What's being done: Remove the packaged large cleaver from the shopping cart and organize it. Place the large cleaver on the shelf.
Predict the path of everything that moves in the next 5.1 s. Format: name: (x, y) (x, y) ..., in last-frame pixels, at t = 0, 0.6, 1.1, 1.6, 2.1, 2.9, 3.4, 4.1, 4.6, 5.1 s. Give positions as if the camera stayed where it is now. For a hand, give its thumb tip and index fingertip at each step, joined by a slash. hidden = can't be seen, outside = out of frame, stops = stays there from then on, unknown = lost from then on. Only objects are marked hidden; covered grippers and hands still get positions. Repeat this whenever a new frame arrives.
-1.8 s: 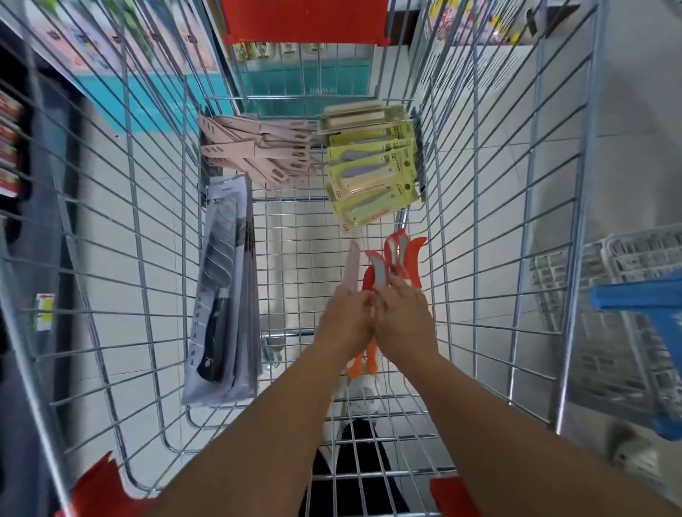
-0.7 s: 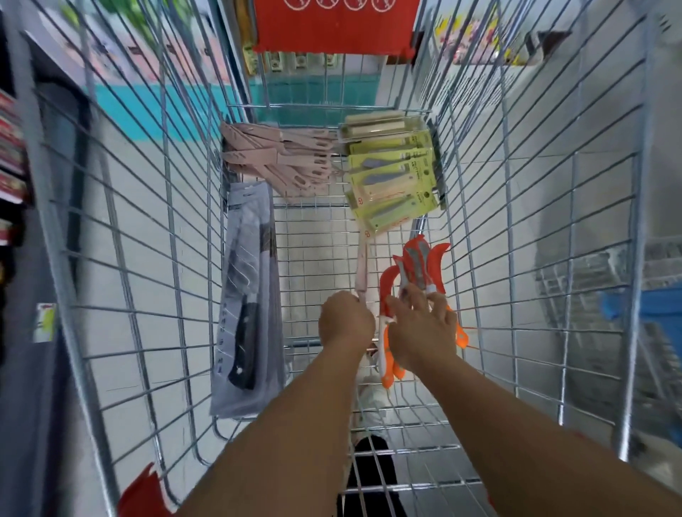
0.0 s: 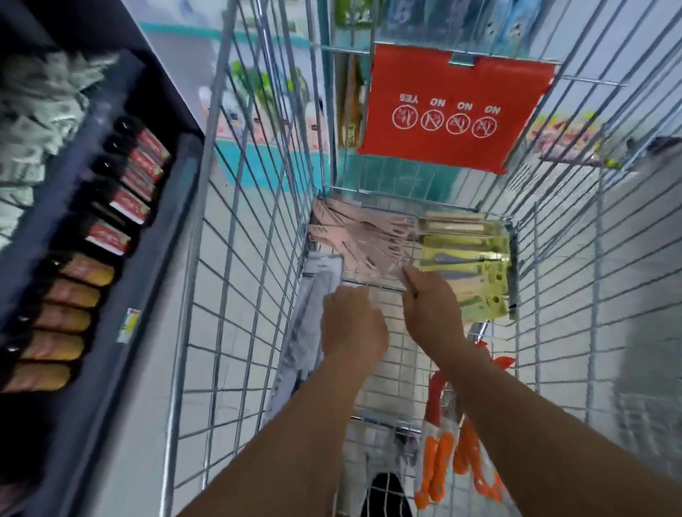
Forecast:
pink sheathed knife: (382, 262) (353, 221) hidden hidden hidden hidden hidden hidden hidden hidden
packaged black-handled cleaver: (307, 325) (307, 325) (307, 325) (302, 356) (338, 376) (364, 375) (365, 375) (426, 324) hidden hidden
packaged black-handled cleaver: hidden hidden hidden hidden (291, 367) (309, 364) (307, 371) (299, 341) hidden hidden
left hand: (371, 304)/(366, 289) (328, 325)/(315, 294) (327, 380)/(299, 334) (301, 398)/(300, 364) (303, 409)/(295, 365) (344, 409)/(286, 374) (300, 407)/(293, 393) (250, 462)/(246, 395) unknown
right hand: (411, 290)/(402, 265) (379, 242)/(365, 217) (317, 346)/(330, 334) (295, 383)/(322, 358) (336, 396)/(342, 381) (365, 393)/(375, 377) (366, 394)/(373, 376) (442, 382)/(447, 266) unknown

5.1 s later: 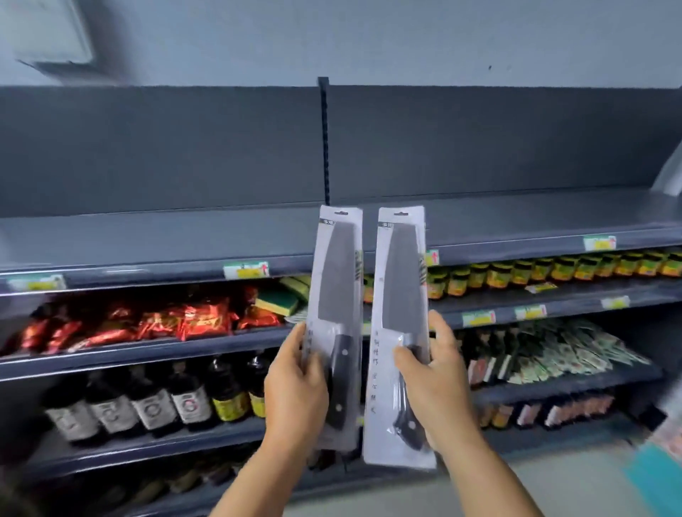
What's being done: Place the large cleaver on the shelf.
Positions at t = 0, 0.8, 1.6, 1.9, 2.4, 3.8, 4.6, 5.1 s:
packaged black-handled cleaver: (400, 335) (136, 252) (35, 238) (24, 237) (27, 247) hidden hidden hidden
packaged black-handled cleaver: (334, 325) (62, 269) outside outside outside hidden hidden hidden
left hand: (314, 351)/(311, 317) (37, 283)/(29, 266) outside outside outside (333, 440)/(346, 419) (557, 513)/(582, 495) outside
right hand: (397, 348)/(422, 304) (128, 255)/(134, 231) (23, 241)/(35, 230) (10, 240)/(28, 235) (12, 237)/(41, 240) (354, 444)/(388, 422) outside outside

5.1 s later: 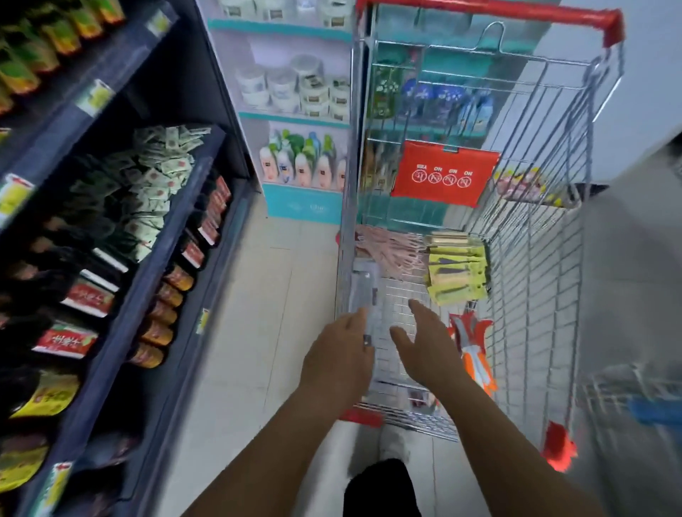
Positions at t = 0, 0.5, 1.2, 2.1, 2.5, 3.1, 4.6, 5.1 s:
packaged black-handled cleaver: (364, 298) (364, 298) (379, 323) (402, 335) (410, 332) (442, 302) hidden hidden
packaged black-handled cleaver: hidden hidden (356, 327) (373, 326) (380, 324) (383, 301) hidden hidden
left hand: (374, 333)/(367, 299) (381, 343)/(366, 316) (384, 353)/(373, 335) (394, 358)/(355, 321) (402, 345)/(364, 315) (419, 336)/(366, 281) unknown
right hand: (393, 324)/(409, 296) (397, 318)/(402, 303) (381, 332)/(384, 338) (409, 335)/(407, 321) (418, 334)/(412, 319) (453, 306)/(455, 275) unknown

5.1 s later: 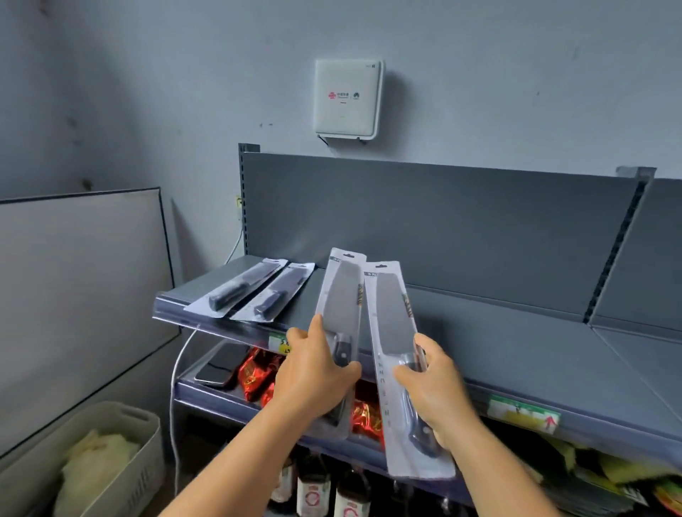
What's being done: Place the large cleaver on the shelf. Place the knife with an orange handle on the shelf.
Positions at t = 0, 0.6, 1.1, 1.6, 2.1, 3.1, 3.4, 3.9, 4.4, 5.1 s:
packaged black-handled cleaver: (402, 365) (355, 315) stops
packaged black-handled cleaver: (338, 336) (318, 303) (317, 299) (313, 308) stops
left hand: (357, 357)/(321, 311) (325, 311)/(314, 309) (331, 302)/(314, 313) (364, 391)/(355, 347) outside unknown
right hand: (398, 366)/(404, 332) (352, 312)/(354, 312) (348, 305)/(360, 302) (369, 396)/(392, 359) outside unknown

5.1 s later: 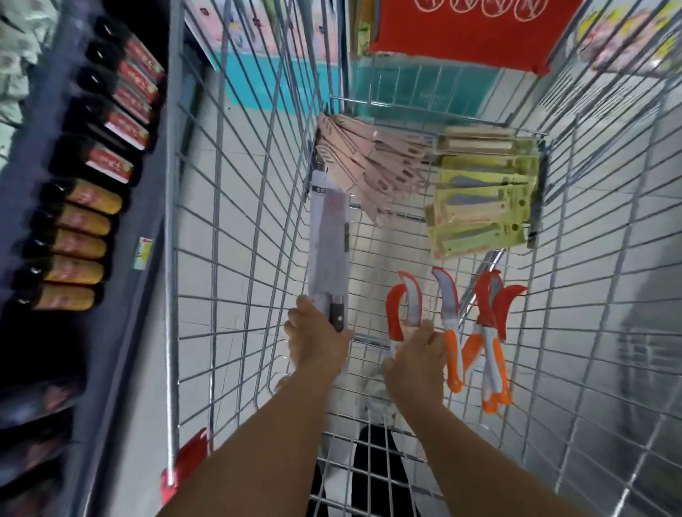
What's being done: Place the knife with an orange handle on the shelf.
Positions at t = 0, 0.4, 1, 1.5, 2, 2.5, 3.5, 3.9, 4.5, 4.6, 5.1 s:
packaged black-handled cleaver: (328, 272) (339, 298) (329, 362) hidden hidden hidden hidden hidden hidden hidden hidden
pair of orange-handled curved knives: (403, 325) (393, 316) (415, 328) hidden hidden hidden hidden hidden hidden hidden hidden
left hand: (350, 330)/(306, 300) (323, 323)/(325, 322) (284, 409)/(293, 377) unknown
right hand: (398, 359)/(426, 325) (401, 351)/(409, 332) (404, 371)/(400, 360) unknown

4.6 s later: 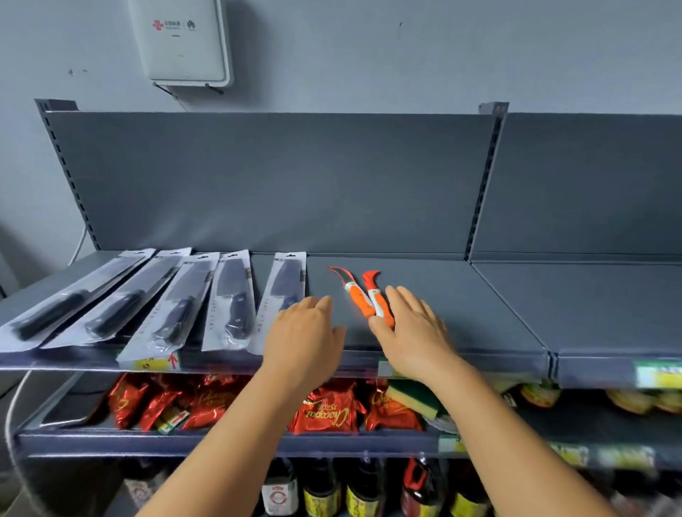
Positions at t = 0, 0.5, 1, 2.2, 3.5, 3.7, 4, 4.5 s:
left hand: (339, 318)/(329, 307) outside/(480, 509) outside unknown
right hand: (372, 310)/(386, 285) outside/(535, 515) outside unknown

